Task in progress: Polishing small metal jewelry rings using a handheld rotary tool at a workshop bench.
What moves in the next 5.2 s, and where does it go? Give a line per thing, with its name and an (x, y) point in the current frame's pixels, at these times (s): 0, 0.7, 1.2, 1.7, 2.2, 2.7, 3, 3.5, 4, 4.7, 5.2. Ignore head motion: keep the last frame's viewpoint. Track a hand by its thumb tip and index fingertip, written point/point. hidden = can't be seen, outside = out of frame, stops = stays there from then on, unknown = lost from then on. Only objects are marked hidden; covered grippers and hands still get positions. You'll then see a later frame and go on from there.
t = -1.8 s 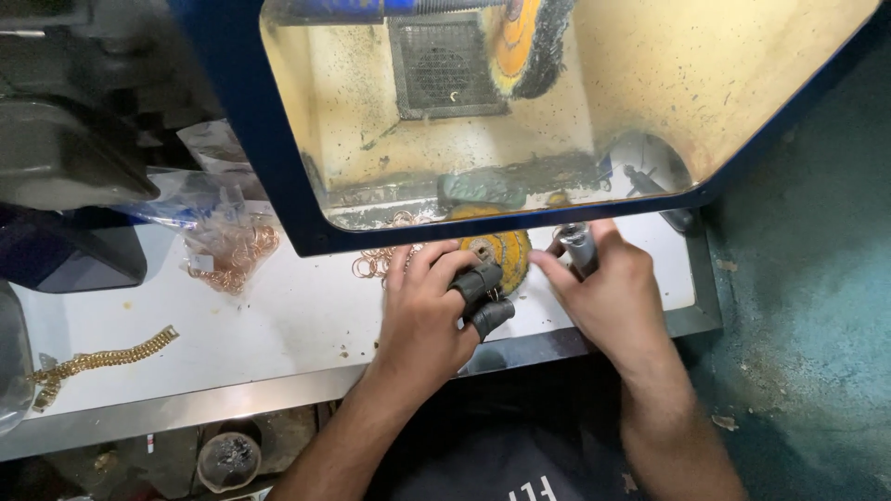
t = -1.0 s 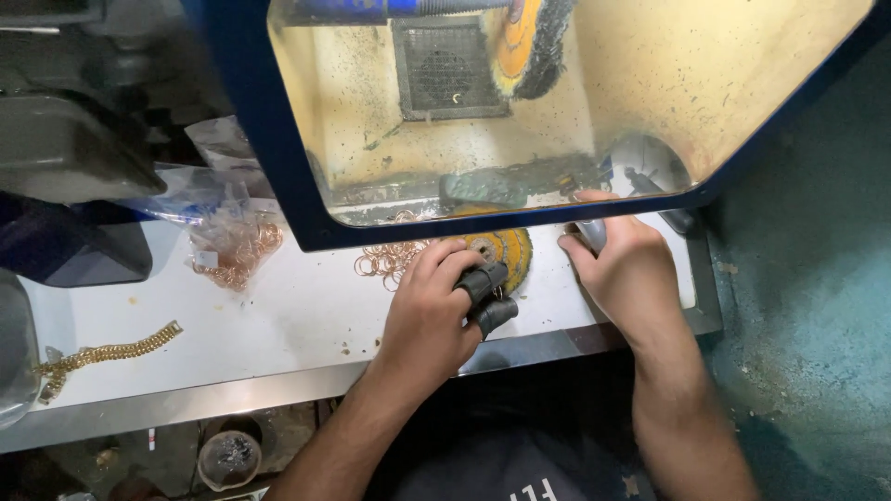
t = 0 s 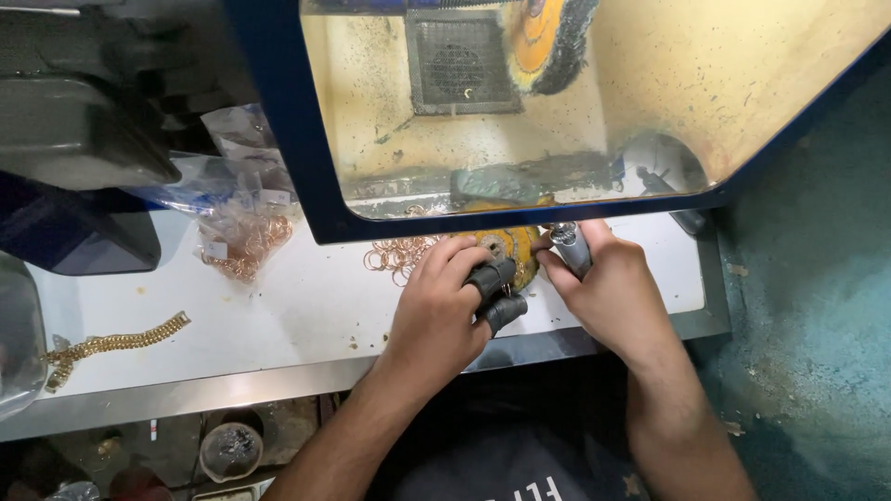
gray handheld rotary tool: (572, 249) (551, 260) (551, 250) (563, 246) (574, 249) (571, 251) (598, 250) (575, 242) (588, 285) (561, 291) (561, 294)
left hand: (477, 302)/(489, 282) (477, 296)/(489, 277) (513, 295)/(497, 276) (491, 297)/(489, 279) (482, 295)/(490, 283) (496, 297)/(493, 283) (518, 301)/(501, 278) (505, 295)/(499, 279) (490, 297)/(497, 283) (521, 300)/(500, 284) (526, 301)/(502, 280)
right hand: (542, 258)/(561, 241) (515, 286)/(528, 235) (517, 286)/(554, 234) (528, 285)/(564, 238) (524, 289)/(569, 258) (520, 289)/(568, 251) (575, 245)/(610, 226) (554, 240)/(579, 227) (569, 292)/(584, 265) (537, 298)/(550, 271) (538, 301)/(549, 274)

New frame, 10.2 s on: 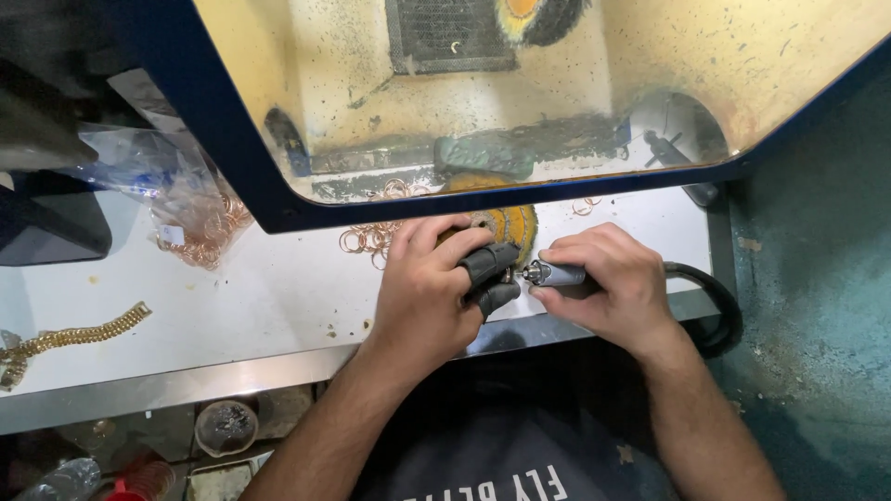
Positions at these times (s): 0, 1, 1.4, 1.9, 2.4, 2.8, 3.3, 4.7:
gray handheld rotary tool: (558, 274) (557, 272) (559, 272) (557, 274) (557, 274) (559, 273) (559, 270) (625, 253)
right hand: (533, 283)/(541, 254) (531, 279)/(542, 250) (534, 279)/(544, 250) (531, 281)/(543, 252) (533, 281)/(541, 252) (535, 282)/(545, 252) (535, 279)/(545, 250) (598, 250)/(628, 234)

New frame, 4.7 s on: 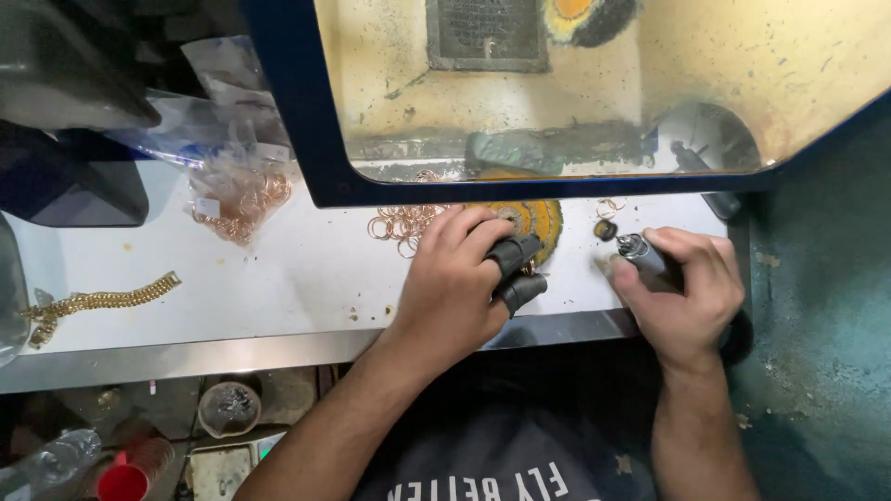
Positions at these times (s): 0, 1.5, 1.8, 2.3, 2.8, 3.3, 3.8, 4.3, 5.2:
gray handheld rotary tool: (646, 257) (640, 252) (639, 253) (676, 253) (665, 216) (648, 214) (591, 223) (576, 229) (555, 228)
small copper rings: hidden hidden hidden hidden hidden (620, 216) (519, 231) (532, 245) (508, 261)
left hand: (544, 285)/(508, 257) (434, 245)/(372, 246) (415, 253)/(371, 231) (381, 275)/(388, 234) (414, 318)/(445, 280) (441, 320)/(466, 301) (422, 333)/(466, 287) (487, 299)/(500, 260) (503, 292)/(487, 267)
right hand: (619, 253)/(650, 239) (616, 246)/(641, 232) (615, 246)/(642, 232) (648, 249)/(682, 235) (633, 215)/(675, 233) (623, 218)/(644, 211) (563, 233)/(591, 234) (548, 245)/(561, 208) (522, 258)/(546, 208)

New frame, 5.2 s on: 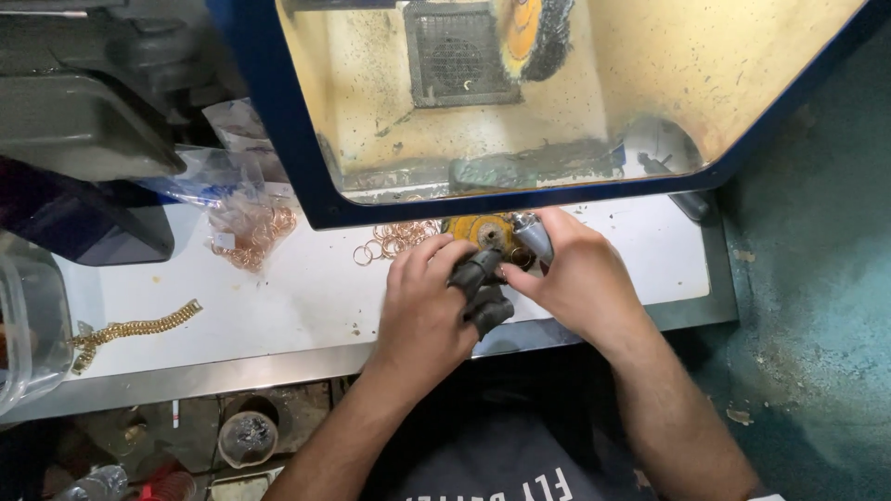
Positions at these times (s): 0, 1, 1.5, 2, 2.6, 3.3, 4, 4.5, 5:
gray handheld rotary tool: (536, 239) (552, 254) (555, 242) (555, 248) (546, 252) (548, 236) (564, 236) stops
small copper rings: (497, 273) (506, 280) stops
left hand: (493, 301)/(476, 279) (504, 294)/(488, 279) (490, 297)/(485, 282) (482, 302)/(485, 280) (476, 290)/(485, 274) (511, 287)/(500, 272) (495, 291)/(488, 276) (517, 289)/(500, 264) (517, 287)/(498, 266)
right hand: (507, 269)/(527, 222) (531, 263)/(537, 227) (528, 258)/(539, 215) (530, 260)/(539, 226) (514, 270)/(525, 236) (515, 283)/(554, 226) (523, 277)/(557, 225) stops

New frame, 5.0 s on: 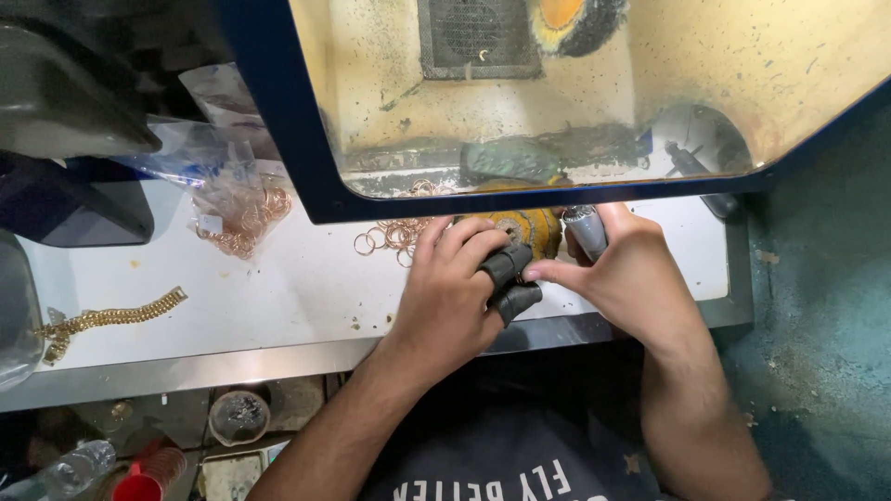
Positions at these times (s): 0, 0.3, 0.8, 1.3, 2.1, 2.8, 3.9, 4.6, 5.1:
gray handheld rotary tool: (588, 232) (587, 231) (586, 240) (591, 242) (588, 221) (609, 279) (576, 280) stops
left hand: (532, 286)/(512, 262) (502, 289)/(502, 271) (507, 298)/(503, 281) (498, 302)/(505, 285) (525, 283)/(517, 261) (543, 294)/(522, 263) stops
right hand: (540, 273)/(577, 216) (540, 274)/(581, 218) (527, 282)/(572, 235) (528, 287)/(571, 225) (564, 220)/(606, 203) (583, 286)/(610, 259) (553, 288)/(572, 260) stops

